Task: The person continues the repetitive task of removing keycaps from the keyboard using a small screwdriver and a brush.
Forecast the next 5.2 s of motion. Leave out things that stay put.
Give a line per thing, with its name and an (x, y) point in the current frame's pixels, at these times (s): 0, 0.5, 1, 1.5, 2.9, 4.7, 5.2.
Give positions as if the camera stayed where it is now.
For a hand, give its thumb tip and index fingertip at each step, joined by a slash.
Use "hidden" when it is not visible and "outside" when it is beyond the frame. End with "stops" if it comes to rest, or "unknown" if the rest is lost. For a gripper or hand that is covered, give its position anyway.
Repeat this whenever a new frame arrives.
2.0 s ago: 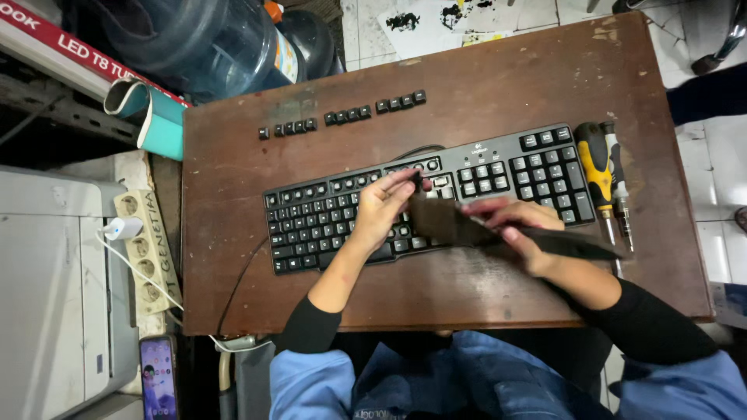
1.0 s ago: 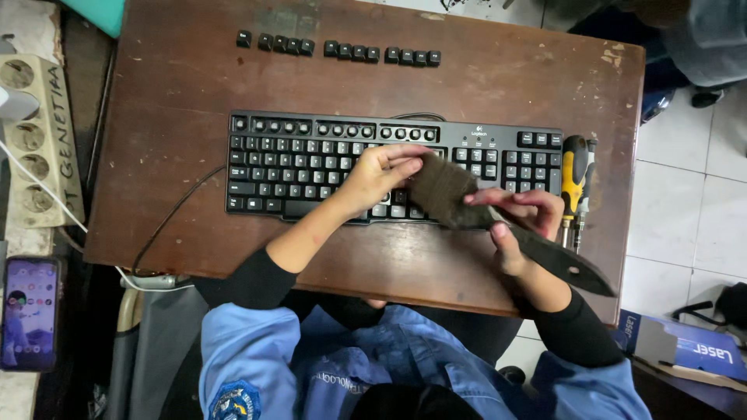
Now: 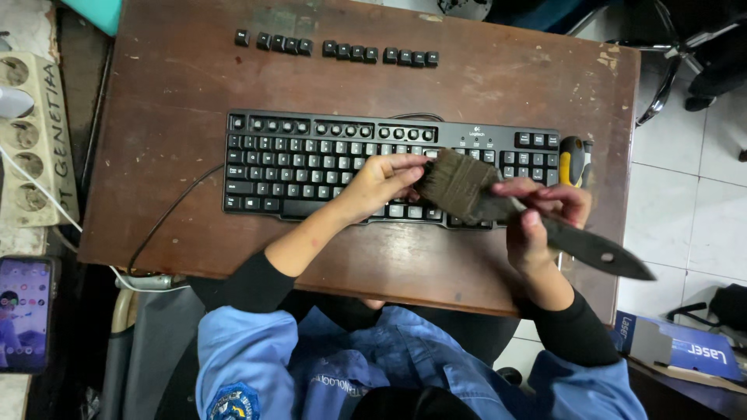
wide paintbrush with dark handle: (525, 215) (530, 220) (524, 211) (518, 222) (522, 197) stops
wide black keycap: (423, 175) hidden hidden hidden (421, 192) (440, 85) (441, 78)
left hand: (419, 172)/(428, 159) (426, 175)/(434, 156) (426, 180)/(433, 157) (424, 187)/(438, 167) (428, 199)/(444, 166) unknown
right hand: (532, 217)/(546, 197) (526, 217)/(536, 199) (528, 207)/(537, 193) (506, 221)/(515, 207) (444, 201)/(441, 189) (441, 90)/(448, 81) (460, 86)/(460, 74)

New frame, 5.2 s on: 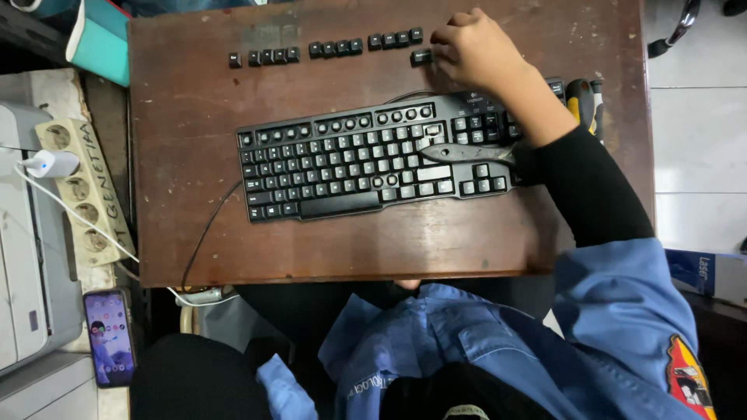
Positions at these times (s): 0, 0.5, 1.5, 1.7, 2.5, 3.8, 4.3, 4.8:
wide paintbrush with dark handle: (497, 154) (497, 154) (497, 154) (497, 154) (491, 148) (515, 123) (497, 136) (511, 115)
right hand: (442, 59)/(440, 46) (443, 124)/(437, 113) (422, 137)/(418, 125) (419, 144)/(419, 128) (464, 168)/(460, 133) (519, 148)/(544, 133) (510, 153)/(526, 132) (496, 106)/(491, 67)

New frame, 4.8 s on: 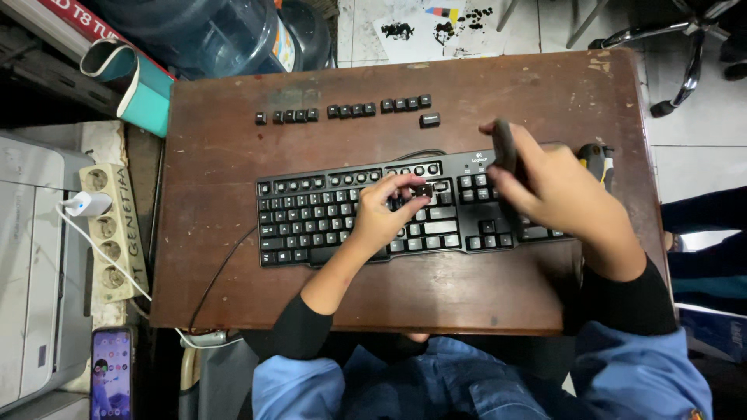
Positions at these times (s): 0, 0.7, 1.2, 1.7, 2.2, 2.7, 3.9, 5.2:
wide paintbrush with dark handle: (511, 184) (565, 152) (508, 171) (462, 190) stops
small black keycap: (418, 189) (409, 178) (414, 175) (418, 182) (423, 156) (411, 117) (409, 125) (409, 125)
left hand: (426, 199)/(422, 180) (414, 188)/(413, 170) (414, 187)/(405, 163) (420, 190)/(412, 172) (406, 185)/(403, 166) (384, 179)/(388, 166) (401, 200)/(399, 180) (408, 198)/(402, 184)
right hand: (499, 172)/(493, 137) (566, 144)/(582, 108) (492, 177)/(505, 144) (429, 193)/(422, 175) (431, 165)/(429, 149) (410, 129)/(411, 110) (433, 192)/(424, 178) (423, 190)/(415, 182)

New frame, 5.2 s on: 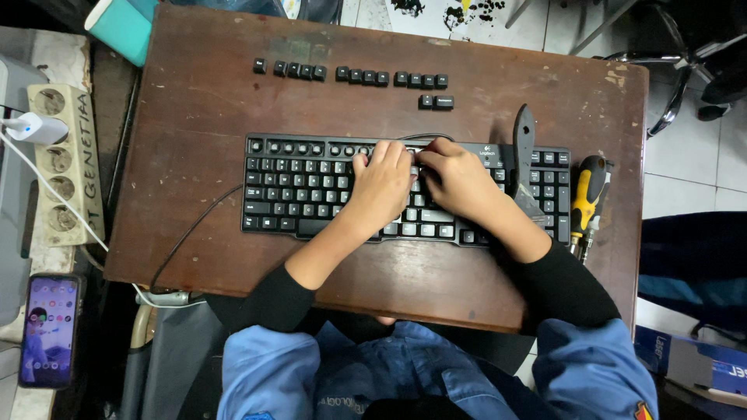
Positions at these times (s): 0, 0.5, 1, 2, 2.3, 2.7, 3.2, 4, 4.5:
wide paintbrush with dark handle: (522, 181) (522, 181) (522, 181) (522, 181) (522, 181) (515, 182) (602, 139) (532, 189) (622, 152)
small black keycap: hidden hidden hidden (411, 169) (422, 172) (403, 164) (407, 157) stops
left hand: (411, 179)/(407, 163) (396, 181)/(398, 164) (390, 168)/(394, 168) (399, 177)/(406, 159) (417, 183)/(419, 168) (411, 175)/(405, 153) (401, 158)/(417, 149) (388, 152)/(398, 148) (400, 153)/(412, 145)
right hand: (427, 173)/(420, 164) (419, 176)/(413, 164) (421, 183)/(417, 163) (423, 169)/(418, 151) (443, 170)/(441, 138) (491, 172)/(517, 157) (573, 150)/(575, 132) (502, 188)/(499, 186) (558, 142)/(564, 128)

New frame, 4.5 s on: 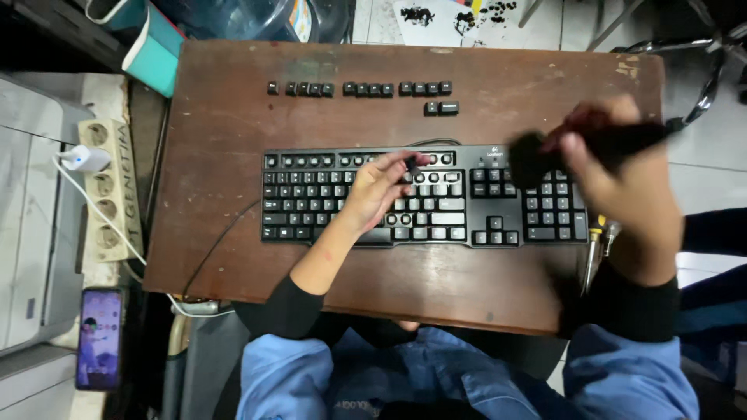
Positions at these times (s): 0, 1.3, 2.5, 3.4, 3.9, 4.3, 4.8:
wide paintbrush with dark handle: (584, 148) (570, 193) (607, 199) (620, 190) (622, 192) (625, 193) (628, 193)
small black keycap: (411, 163) (427, 180) (417, 154) (413, 111) (418, 108) stops
left hand: (404, 163)/(417, 155) (432, 189)/(431, 168) (421, 163)/(423, 146) (408, 122)/(410, 104) (413, 119)/(416, 102) (410, 118)/(411, 98) (406, 107)/(405, 96)
right hand: (554, 143)/(560, 128) (577, 164)/(551, 167) (532, 183)/(526, 166) (547, 167)/(546, 153) (551, 169)/(547, 156) stops

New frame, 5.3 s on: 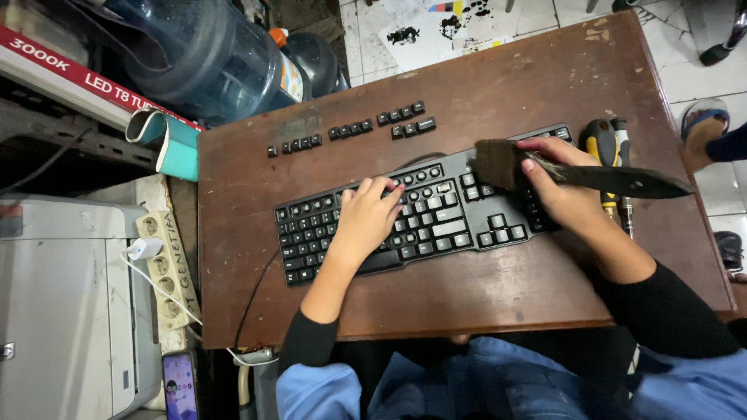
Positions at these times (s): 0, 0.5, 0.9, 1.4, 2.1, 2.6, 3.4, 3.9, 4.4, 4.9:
wide paintbrush with dark handle: (572, 174) (570, 176) (566, 176) (560, 179) (560, 178) (551, 187) (522, 213) (508, 236) (511, 233) (510, 228)
small black keycap: hidden hidden hidden hidden hidden (417, 190) (420, 192) (408, 204) (411, 196) (414, 193)
left hand: (398, 210)/(400, 193) (397, 207)/(395, 190) (395, 200)/(400, 199) (391, 201)/(411, 189) (391, 191)/(407, 192) (416, 198)/(419, 183) (421, 201)/(426, 187) (423, 215)/(420, 192) (415, 205)/(417, 186) (411, 196)/(419, 177)
right hand: (525, 157)/(519, 147) (525, 158)/(518, 148) (520, 161)/(513, 150) (515, 162)/(509, 154) (515, 162)/(509, 153) (509, 172)/(501, 160) (488, 204)/(483, 185) (476, 238)/(469, 217) (479, 232)/(472, 213) (476, 227)/(471, 204)

